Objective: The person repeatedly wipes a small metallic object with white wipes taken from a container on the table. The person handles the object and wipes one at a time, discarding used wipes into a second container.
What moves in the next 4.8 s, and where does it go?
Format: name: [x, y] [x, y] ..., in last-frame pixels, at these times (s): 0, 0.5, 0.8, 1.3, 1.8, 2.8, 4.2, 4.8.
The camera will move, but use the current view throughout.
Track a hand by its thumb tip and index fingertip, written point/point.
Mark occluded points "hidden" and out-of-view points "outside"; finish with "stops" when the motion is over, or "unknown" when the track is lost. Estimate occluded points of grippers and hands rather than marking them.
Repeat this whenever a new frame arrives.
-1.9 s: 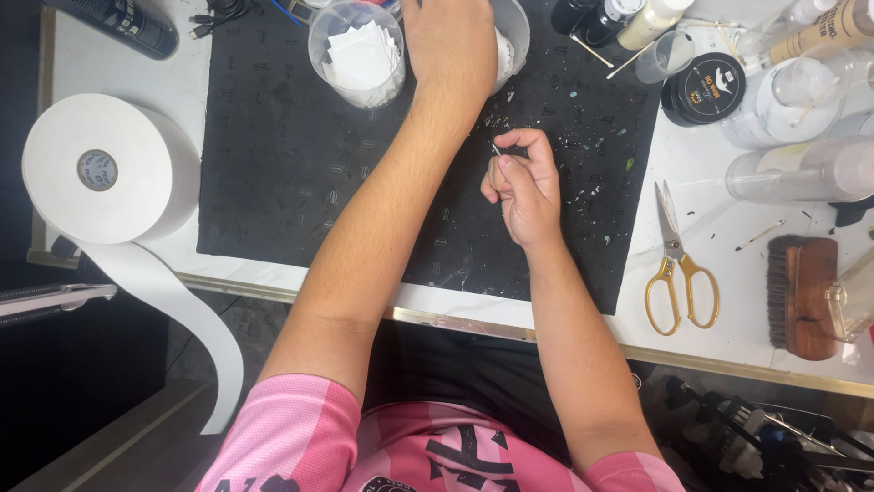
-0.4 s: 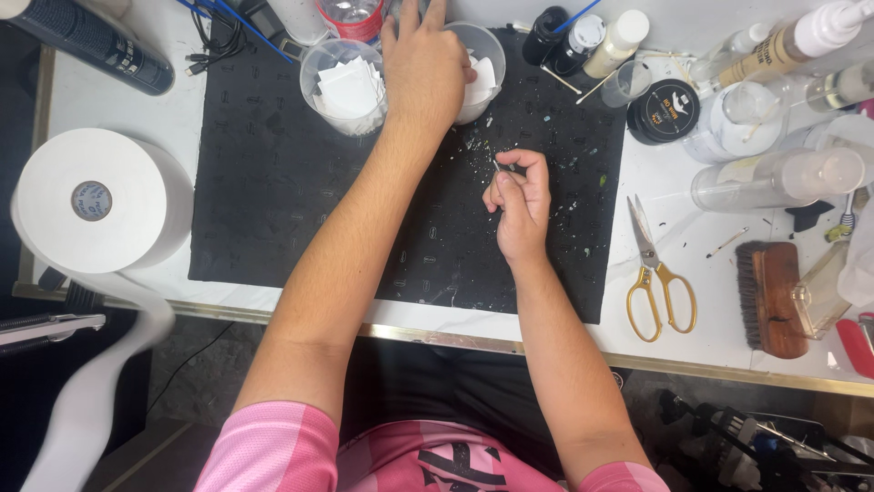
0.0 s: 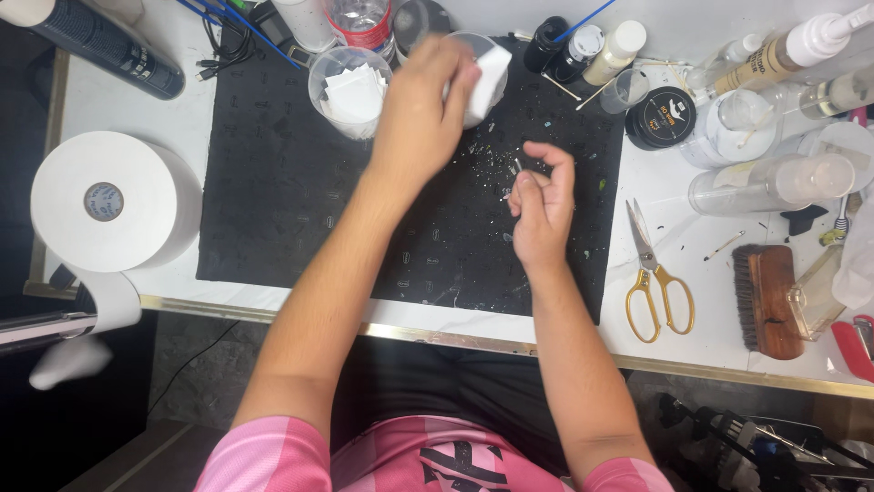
small thin metal pin: [519, 165] [484, 176] [486, 175] [483, 178] [481, 176] [477, 172] [504, 171] [506, 178]
white square wipe: [489, 79] [465, 189] [457, 180] [461, 186] [474, 183] [348, 91] [354, 101] [354, 101]
white square wipe: hidden hidden hidden hidden hidden hidden [474, 152] [468, 171]
white square wipe: hidden hidden hidden hidden hidden hidden [469, 159] [463, 177]
left hand: [469, 78]/[464, 79] [461, 173]/[459, 189] [468, 190]/[459, 161] [466, 180]/[464, 165] [465, 188]/[468, 172] [362, 96]/[333, 71] [464, 153]/[459, 115] [461, 176]/[454, 152]
right hand: [523, 176]/[527, 150] [488, 183]/[479, 161] [491, 178]/[485, 170] [486, 183]/[485, 173] [487, 183]/[487, 183] [486, 179]/[482, 163] [509, 178]/[509, 152] [488, 174]/[494, 168]

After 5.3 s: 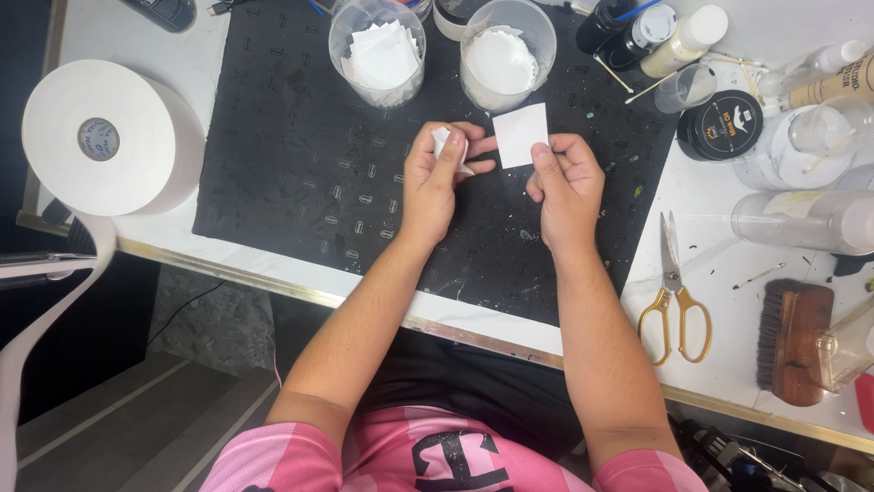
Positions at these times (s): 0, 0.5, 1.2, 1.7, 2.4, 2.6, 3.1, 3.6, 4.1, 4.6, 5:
small thin metal pin: [540, 156] [539, 151] [528, 158] [522, 157] [527, 143] [519, 150] [519, 149] [526, 150] [532, 155] [541, 169] [538, 155]
white square wipe: [520, 135] [508, 153] [508, 155] [518, 151] [506, 138] [398, 49] [389, 42] [376, 48] stops
white square wipe: [447, 146] [463, 136] [471, 151] [480, 164] [458, 155] [330, 67] [348, 33] [460, 115] [514, 161] [515, 175] [507, 155]
left hand: [458, 133]/[466, 136] [501, 136]/[467, 134] [513, 154]/[485, 148] [510, 153]/[489, 152] [489, 133]/[465, 144] [377, 54]/[349, 71] [390, 36]/[351, 12] [476, 125]/[462, 115] [522, 159]/[517, 124] [525, 174]/[517, 134] [523, 157]/[515, 137]
right hand: [541, 146]/[539, 150] [546, 159]/[550, 132] [528, 162]/[526, 150] [529, 158]/[523, 150] [541, 151]/[537, 132] [532, 156]/[528, 132] [530, 157]/[527, 135] [536, 157]/[531, 136] [542, 163]/[545, 130] [539, 176]/[530, 147] [540, 158]/[533, 147]

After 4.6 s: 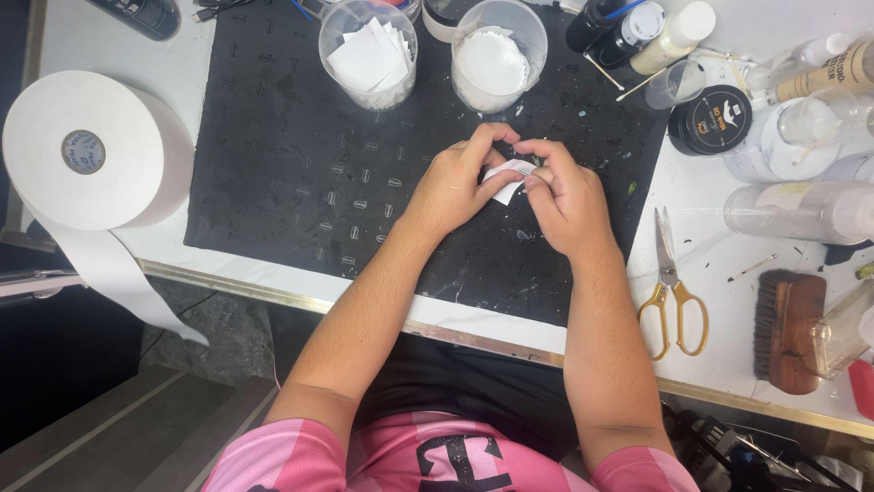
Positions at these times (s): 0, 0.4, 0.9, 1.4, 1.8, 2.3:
small thin metal pin: [534, 171] [530, 157] [525, 159] [544, 145] [560, 133] [561, 155]
white square wipe: [508, 178] [500, 158] [497, 163] [507, 165] [361, 51] [369, 66]
left hand: [518, 176]/[509, 136] [516, 160]/[507, 140] [511, 158]/[508, 149] [515, 165]/[514, 148] [351, 40]/[340, 27] [359, 97]/[313, 23]
right hand: [532, 178]/[523, 149] [533, 160]/[525, 149] [530, 161]/[526, 156] [534, 159]/[527, 153] [557, 129]/[561, 127] [658, 204]/[701, 181]

